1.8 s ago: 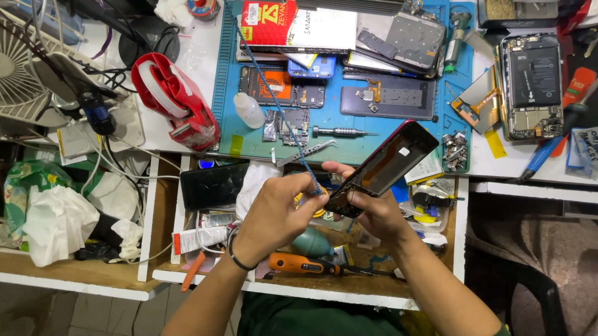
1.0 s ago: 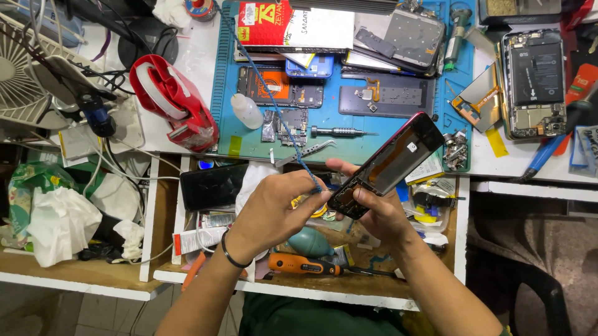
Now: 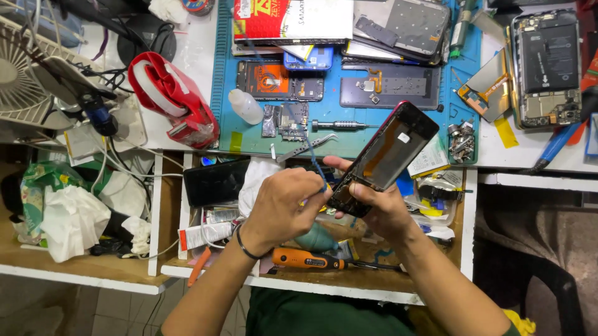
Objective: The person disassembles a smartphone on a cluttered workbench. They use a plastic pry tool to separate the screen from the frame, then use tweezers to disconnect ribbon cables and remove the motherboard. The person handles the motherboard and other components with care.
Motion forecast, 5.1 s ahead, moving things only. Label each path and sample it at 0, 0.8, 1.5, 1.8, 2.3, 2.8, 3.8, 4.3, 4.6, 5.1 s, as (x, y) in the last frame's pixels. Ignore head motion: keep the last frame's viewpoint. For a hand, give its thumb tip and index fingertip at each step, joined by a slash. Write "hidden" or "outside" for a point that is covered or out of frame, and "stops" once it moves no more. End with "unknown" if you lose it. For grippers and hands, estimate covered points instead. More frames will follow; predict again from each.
opened smartphone frame: (384, 160) (384, 159) (346, 248) (335, 248) (344, 231) (342, 229) (342, 225) stops
blue cord with small pry tool: (282, 101) (270, 93) (206, 47) stops
left hand: (329, 190)/(313, 206) (322, 189)/(308, 205) (309, 188)/(315, 190) (321, 192)/(325, 192) (328, 172)/(325, 176) (323, 168)/(325, 178) (318, 160)/(320, 178) (315, 156)/(318, 177) stops
right hand: (351, 188)/(335, 160) (346, 189)/(336, 164) (346, 202)/(321, 217) (336, 209)/(309, 224) (336, 201)/(320, 204) (338, 199)/(319, 200) (336, 192)/(321, 195) (335, 190)/(319, 195) stops

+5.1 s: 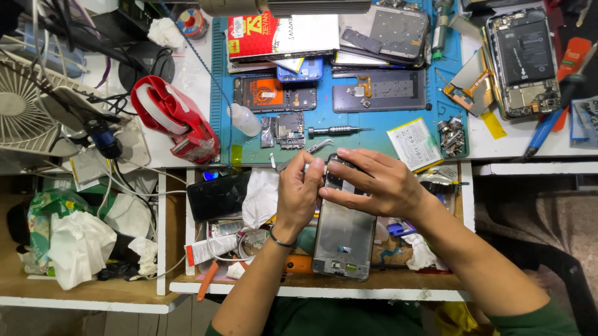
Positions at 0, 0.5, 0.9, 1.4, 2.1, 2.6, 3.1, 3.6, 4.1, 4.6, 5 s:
opened smartphone frame: (346, 219) (344, 221) (347, 221) (372, 235) (393, 235) (393, 236) (412, 226) (422, 139) (377, 171) (373, 213) (371, 210)
phone motherboard with copper shield: hidden hidden hidden hidden hidden hidden hidden (370, 169) (329, 173) (356, 177) (362, 175)
SIM tray with white cards: hidden (308, 170) (305, 169) (364, 91) hidden hidden (411, 101) stops
left hand: (317, 159)/(321, 175) (322, 160)/(327, 178) (304, 158)/(309, 173) (372, 98)/(359, 110) (418, 99)/(397, 96) (416, 85)/(394, 98) (387, 82)/(391, 80) (382, 207)/(348, 149) (325, 202)/(331, 147) (318, 202)/(369, 138) (360, 199)/(353, 135)
right hand: (336, 184)/(321, 192) (333, 186)/(319, 194) (338, 185)/(323, 194) (367, 191)/(345, 206) (383, 194)/(364, 210) (386, 193)/(364, 208) (395, 181)/(380, 189) (376, 158)/(367, 132) (487, 246)/(374, 201) (383, 160)/(326, 178) (392, 169)/(343, 222)

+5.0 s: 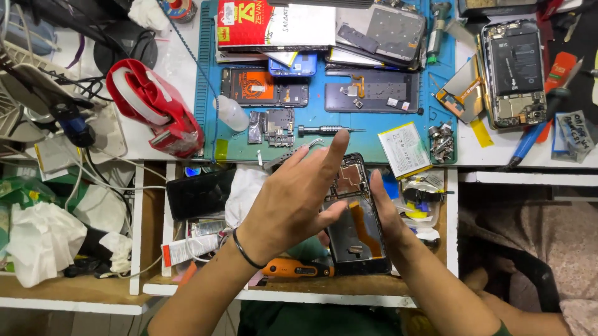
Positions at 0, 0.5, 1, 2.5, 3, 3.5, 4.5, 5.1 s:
opened smartphone frame: (355, 215) (357, 220) (358, 216) (355, 213) (348, 280) (354, 285) (380, 224) (365, 201)
phone motherboard with copper shield: (348, 178) (355, 186) (352, 177) (351, 150) (313, 145) (411, 156) (408, 148) (408, 148)
left hand: (344, 203)/(340, 139) (343, 183)/(358, 161) (349, 188)/(353, 168) (347, 148)/(336, 151) (302, 159)/(289, 160) (402, 177)/(390, 176) (288, 152)/(307, 146) (330, 217)/(327, 214)
right hand: (378, 173)/(326, 226) (379, 175)/(312, 177) (373, 170)/(332, 149) (371, 174)/(317, 222) (351, 266)/(288, 287) (354, 271)/(279, 270) (412, 185)/(341, 157) (403, 167)/(354, 134)

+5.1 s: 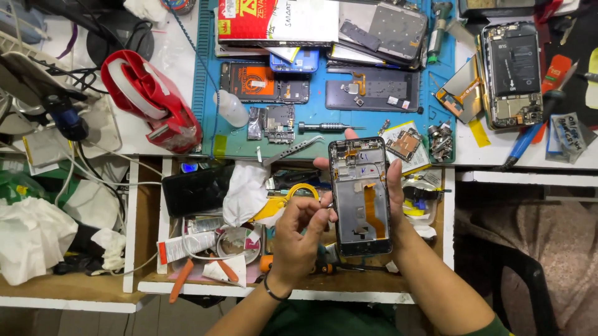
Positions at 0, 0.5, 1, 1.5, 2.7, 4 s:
opened smartphone frame: (361, 197) (362, 197) (362, 194) (372, 190) (384, 176) (405, 172)
left hand: (326, 213)/(323, 210) (321, 228)/(321, 226) unknown
right hand: (399, 163)/(351, 130) (404, 169)/(353, 133) (401, 169)/(352, 132) (416, 169)/(364, 129) (433, 156)/(355, 132) (454, 154)/(377, 128)

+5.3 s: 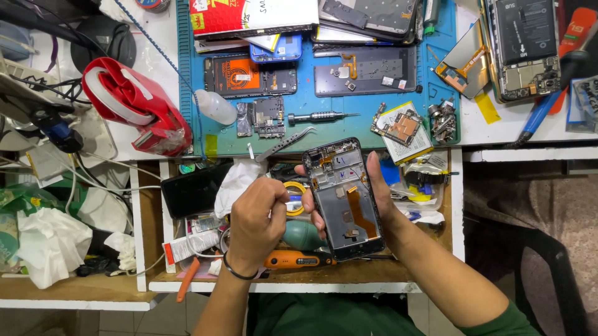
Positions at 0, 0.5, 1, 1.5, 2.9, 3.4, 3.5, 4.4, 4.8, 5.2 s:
opened smartphone frame: (343, 200) (338, 204) (356, 182) (320, 211) (340, 202) stops
phone motherboard with copper shield: (398, 126) (398, 126) (398, 126) (398, 126) (404, 127) (379, 119) (363, 122) (370, 130) (368, 122) (371, 122)
left hand: (275, 192)/(288, 204) (264, 186)/(274, 200) (357, 242)/(304, 167) (305, 244)/(313, 179) (375, 128)/(371, 134) (352, 140)/(354, 139) (341, 149)/(340, 146) (343, 149)/(349, 152) (345, 144)/(348, 145) (349, 153)/(348, 151)
right hand: (382, 142)/(301, 203) (364, 146)/(294, 208) (392, 188)/(351, 128) (526, 161)/(489, 94) (518, 145)/(491, 119) (496, 136)/(467, 118) (463, 134)/(430, 120) (406, 146)/(383, 126) (406, 145)/(382, 125) (431, 131)/(396, 115)

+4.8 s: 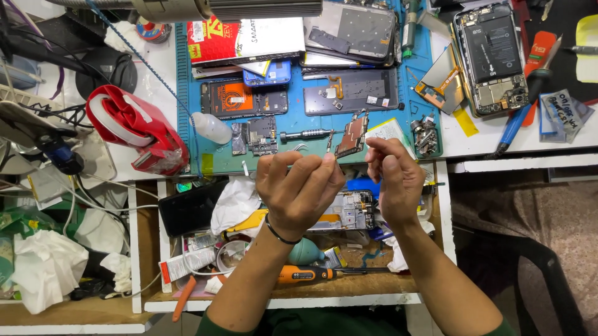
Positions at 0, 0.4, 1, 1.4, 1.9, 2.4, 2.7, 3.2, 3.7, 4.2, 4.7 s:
phone motherboard with copper shield: (350, 137) (355, 137) (365, 163) (369, 169) (373, 164) (346, 173) (340, 168) (344, 159) (347, 164) (348, 181) (354, 183)
left hand: (333, 158)/(335, 158) (338, 166)/(337, 165) (345, 189)/(343, 191) (348, 194)/(346, 195) (343, 184)/(342, 171) (353, 183)/(353, 148) (352, 182)/(348, 140) (357, 174)/(352, 134) (356, 177)/(358, 140) (349, 192)/(361, 165) (337, 182)/(372, 169)
right hand: (391, 157)/(368, 140) (413, 144)/(381, 130) (395, 162)/(340, 161) (398, 186)/(340, 161) (382, 185)/(342, 165) (344, 194)/(331, 164) (360, 163)/(337, 165) (357, 161)/(332, 167) (361, 170)/(333, 164) (360, 170)/(347, 168) (352, 198)/(336, 155)

